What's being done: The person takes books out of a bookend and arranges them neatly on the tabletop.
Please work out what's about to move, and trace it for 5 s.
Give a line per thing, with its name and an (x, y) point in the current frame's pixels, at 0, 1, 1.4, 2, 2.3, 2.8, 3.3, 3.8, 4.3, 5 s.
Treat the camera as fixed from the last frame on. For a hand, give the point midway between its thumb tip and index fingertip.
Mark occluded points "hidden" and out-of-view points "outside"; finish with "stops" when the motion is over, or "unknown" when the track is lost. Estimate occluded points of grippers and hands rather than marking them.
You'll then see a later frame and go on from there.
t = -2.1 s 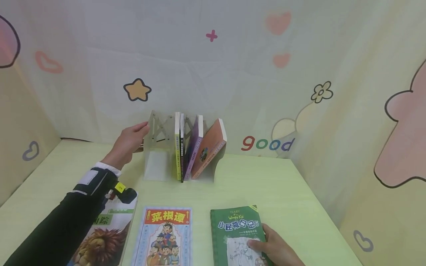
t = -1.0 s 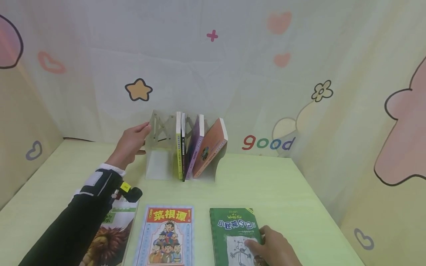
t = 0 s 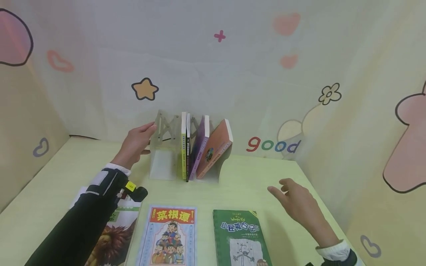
salmon-orange paperback book: (215, 149) (215, 149) (213, 150) (213, 149) (213, 149) (212, 150) (211, 153) (217, 158) (226, 163) (246, 178)
right hand: (273, 182) (234, 133) (225, 132) (225, 136) (226, 137) (225, 139) (220, 142) (227, 145) (240, 147) (267, 154)

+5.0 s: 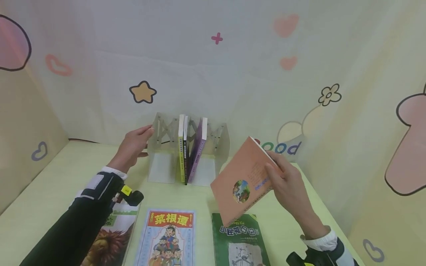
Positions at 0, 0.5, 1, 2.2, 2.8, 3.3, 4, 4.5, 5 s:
salmon-orange paperback book: (244, 181) (242, 191) (234, 198) (205, 205) (190, 198) (182, 195) (185, 186) (171, 192) (160, 187)
left hand: (160, 127) (161, 128) (158, 133) (196, 185) (203, 201) (193, 202) (186, 190) (172, 176) (154, 167)
right hand: (264, 156) (260, 164) (253, 168) (224, 170) (211, 171) (205, 172) (201, 170) (208, 170) (223, 173)

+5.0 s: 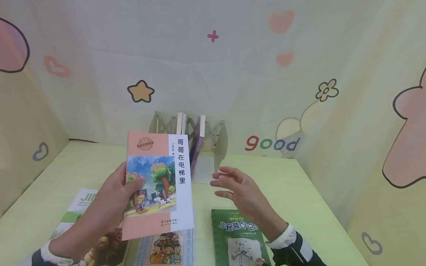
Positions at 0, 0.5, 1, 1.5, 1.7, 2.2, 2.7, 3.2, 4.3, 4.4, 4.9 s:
salmon-orange paperback book: (158, 184) (176, 196) (191, 205) (199, 210) (201, 213) (207, 215) (222, 213) (245, 206) (262, 217) (262, 219) (254, 228)
left hand: (152, 164) (168, 177) (182, 185) (191, 189) (193, 191) (197, 194) (196, 193) (173, 167) (153, 130) (155, 130) (159, 129)
right hand: (221, 169) (217, 175) (213, 178) (209, 188) (209, 190) (212, 191) (228, 187) (250, 184) (267, 194) (266, 195) (260, 206)

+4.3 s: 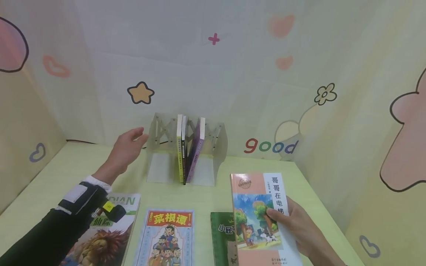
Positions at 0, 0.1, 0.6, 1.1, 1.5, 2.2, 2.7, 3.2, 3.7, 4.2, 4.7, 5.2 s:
salmon-orange paperback book: (262, 220) (262, 222) (256, 232) (248, 239) (245, 240) (240, 242) (238, 242) (237, 242) (237, 242) (232, 244) stops
right hand: (267, 196) (266, 198) (259, 209) (253, 220) (251, 224) (248, 226) (246, 230) (247, 231) (250, 234) (254, 227) (269, 187) (250, 149)

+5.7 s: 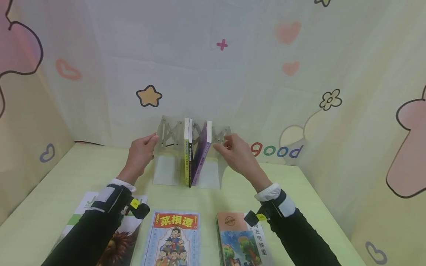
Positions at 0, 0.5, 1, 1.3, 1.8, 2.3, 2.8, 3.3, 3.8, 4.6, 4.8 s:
purple paperback book: (202, 152) (201, 153) (200, 153) (200, 154) (203, 156) (211, 166) (219, 174) (234, 176) (235, 184) (218, 198) (215, 199)
left hand: (164, 135) (164, 134) (163, 135) (163, 135) (163, 135) (164, 135) (164, 134) (164, 134) (165, 134) (162, 141) (165, 146)
right hand: (222, 142) (207, 136) (207, 136) (207, 136) (209, 148) (222, 170) (231, 176) (250, 177) (257, 184) (241, 191) (238, 192)

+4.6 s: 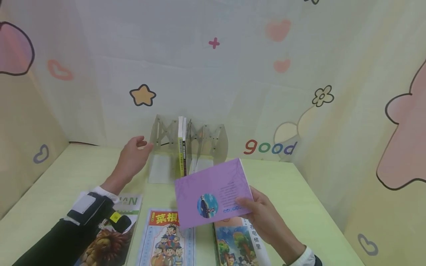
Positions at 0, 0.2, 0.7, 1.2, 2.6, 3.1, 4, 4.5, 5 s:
purple paperback book: (213, 194) (210, 196) (201, 199) (195, 199) (191, 188) (186, 183) (171, 191) (189, 204) (199, 213)
left hand: (156, 140) (159, 145) (183, 175) (197, 199) (190, 188) (185, 178) (165, 174) (182, 187) (193, 195)
right hand: (235, 187) (232, 188) (222, 189) (216, 190) (207, 177) (217, 177) (227, 183) (221, 188) (217, 193)

